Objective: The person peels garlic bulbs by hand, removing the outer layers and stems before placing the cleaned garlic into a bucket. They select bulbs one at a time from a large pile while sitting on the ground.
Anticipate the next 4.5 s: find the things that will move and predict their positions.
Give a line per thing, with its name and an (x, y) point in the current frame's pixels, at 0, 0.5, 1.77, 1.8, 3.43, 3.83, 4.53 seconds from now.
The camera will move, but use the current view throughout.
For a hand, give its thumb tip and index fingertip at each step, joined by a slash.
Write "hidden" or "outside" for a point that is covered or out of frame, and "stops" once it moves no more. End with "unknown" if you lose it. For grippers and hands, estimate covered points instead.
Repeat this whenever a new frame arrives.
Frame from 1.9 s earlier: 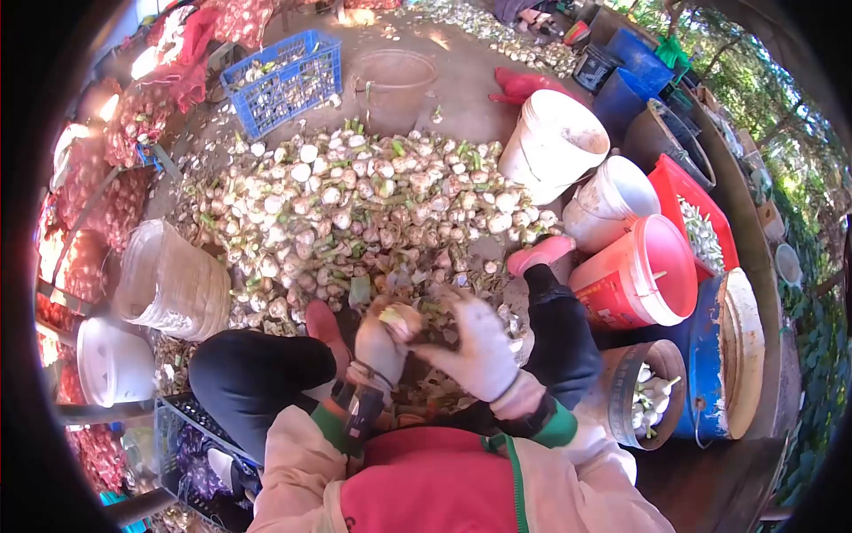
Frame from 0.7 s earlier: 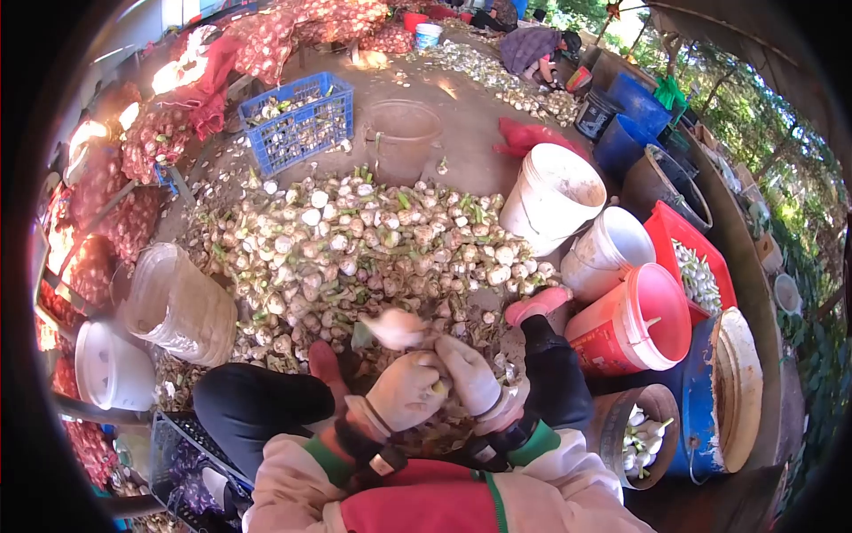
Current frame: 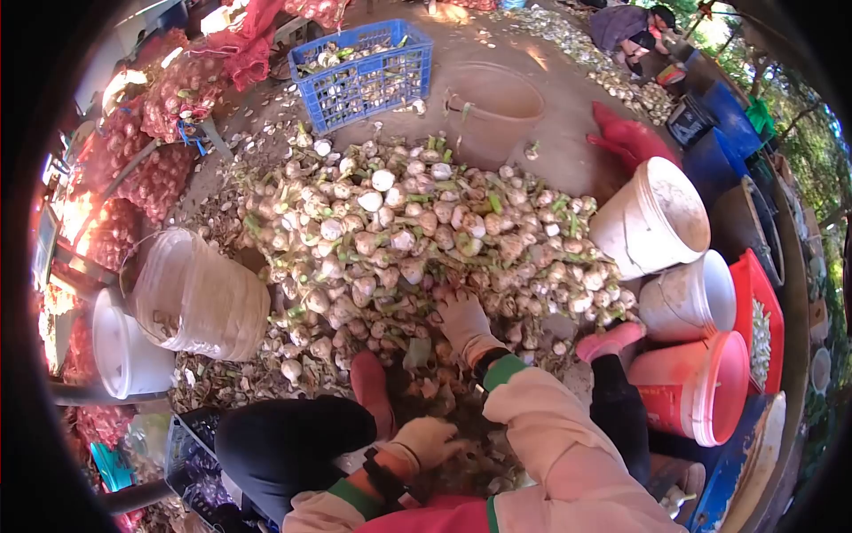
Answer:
garlic bulb: hidden (460, 366) (498, 428) (499, 429) (536, 479) (523, 497) hidden
left hand: (462, 445)/(449, 439) (437, 381)/(454, 377) (470, 427)/(483, 425) (472, 429)/(483, 427) (522, 479)/(534, 466) (509, 470)/(511, 458) (476, 413)/(478, 414)
right hand: (448, 316)/(447, 303) (476, 384)/(483, 363) (502, 454)/(517, 440) (500, 456)/(511, 443) (539, 484)/(527, 471) (549, 495)/(543, 482) (507, 341)/(511, 333)

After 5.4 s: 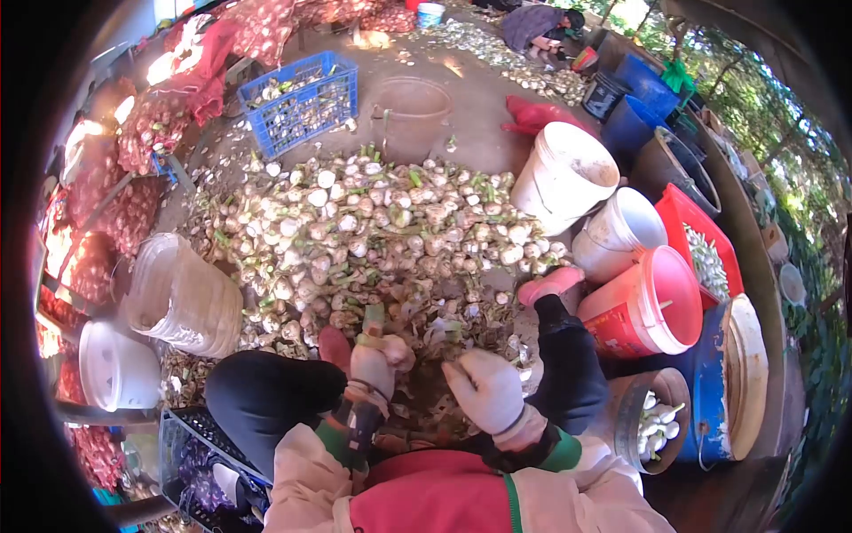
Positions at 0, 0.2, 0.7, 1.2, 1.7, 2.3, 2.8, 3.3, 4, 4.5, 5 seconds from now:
garlic bulb: (394, 350) (452, 355) (467, 350) (462, 344) hidden hidden hidden hidden hidden hidden hidden
garlic bulb: hidden hidden hidden hidden hidden hidden (391, 323) (439, 362) (447, 336) (452, 349) (458, 380)
small yellow-handled knife: hidden hidden hidden hidden hidden hidden hidden hidden hidden (490, 342) (494, 392)
left hand: (383, 340)/(386, 354) (422, 337)/(430, 350) (444, 349)/(454, 362) (461, 378)/(459, 373) (406, 364)/(391, 366) (415, 342)/(412, 346) (374, 312)/(391, 308) (416, 334)/(437, 325) (434, 354)/(444, 340) (374, 336)/(386, 324) (410, 342)/(416, 340)
right hand: (438, 373)/(450, 368) (448, 378)/(461, 344) (466, 366)/(467, 341) (473, 332)/(455, 337) (431, 335)/(422, 319) (402, 212)/(397, 193) (408, 325)/(418, 323) (448, 384)/(462, 342) (450, 339)/(463, 314) (462, 336)/(443, 325) (474, 390)/(476, 380)

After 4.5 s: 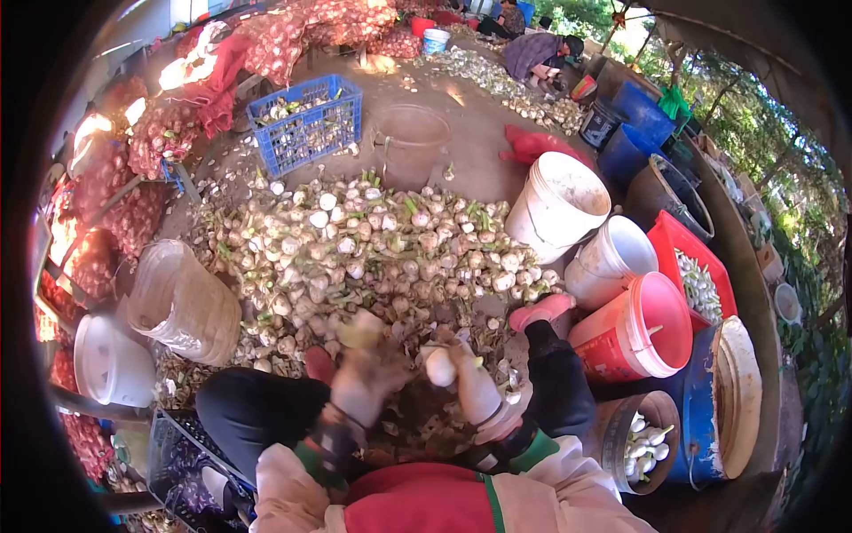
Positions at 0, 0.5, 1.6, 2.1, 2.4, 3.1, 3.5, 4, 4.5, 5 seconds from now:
garlic bulb: (439, 366) (443, 396) hidden hidden hidden hidden hidden hidden hidden hidden
garlic bulb: hidden hidden hidden hidden (391, 362) (428, 368) (426, 350) (414, 365) (417, 336) hidden
small yellow-handled knife: (475, 361) (477, 408) hidden hidden hidden hidden hidden (447, 368) hidden hidden
left hand: (366, 351)/(378, 340) (399, 358)/(405, 356) (428, 369)/(430, 379) (390, 349)/(400, 351) (379, 346)/(396, 351) (419, 366)/(429, 372) (417, 374)/(429, 368) (396, 363)/(414, 356) (366, 348)/(364, 340) (383, 354)/(385, 354)
right hand: (448, 354)/(431, 344) (458, 406)/(460, 396) (436, 304)/(433, 294) (409, 338)/(413, 330) (413, 348)/(420, 356) (437, 382)/(437, 361) (432, 368)/(430, 353) (425, 352)/(413, 342) (393, 335)/(395, 321) (419, 243)/(426, 219)

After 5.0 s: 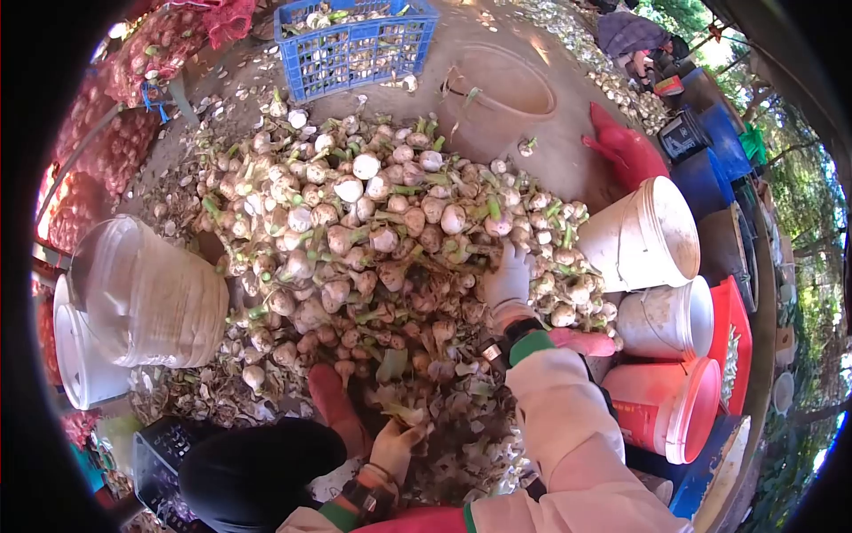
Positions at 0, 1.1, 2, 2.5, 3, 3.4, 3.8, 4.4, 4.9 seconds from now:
garlic bulb: hidden (487, 519) (484, 512) (492, 512) (484, 513) (513, 506) (539, 485) hidden hidden
small yellow-handled knife: hidden hidden (532, 497) (536, 519) (519, 519) (544, 506) hidden hidden hidden
left hand: (420, 426)/(421, 418) (457, 503)/(476, 491) (410, 504)/(416, 509) (487, 525)/(474, 500) (461, 532)/(459, 522) (505, 528)/(496, 519) (442, 469)/(438, 462) (496, 470)/(491, 457) (460, 410)/(453, 402)
right hand: (491, 265)/(511, 236) outside/(502, 515) (508, 492)/(490, 489) (512, 515)/(505, 494) (499, 515)/(499, 490) (522, 506)/(532, 497) (567, 485)/(547, 470) (678, 395)/(683, 388) (524, 339)/(527, 338)

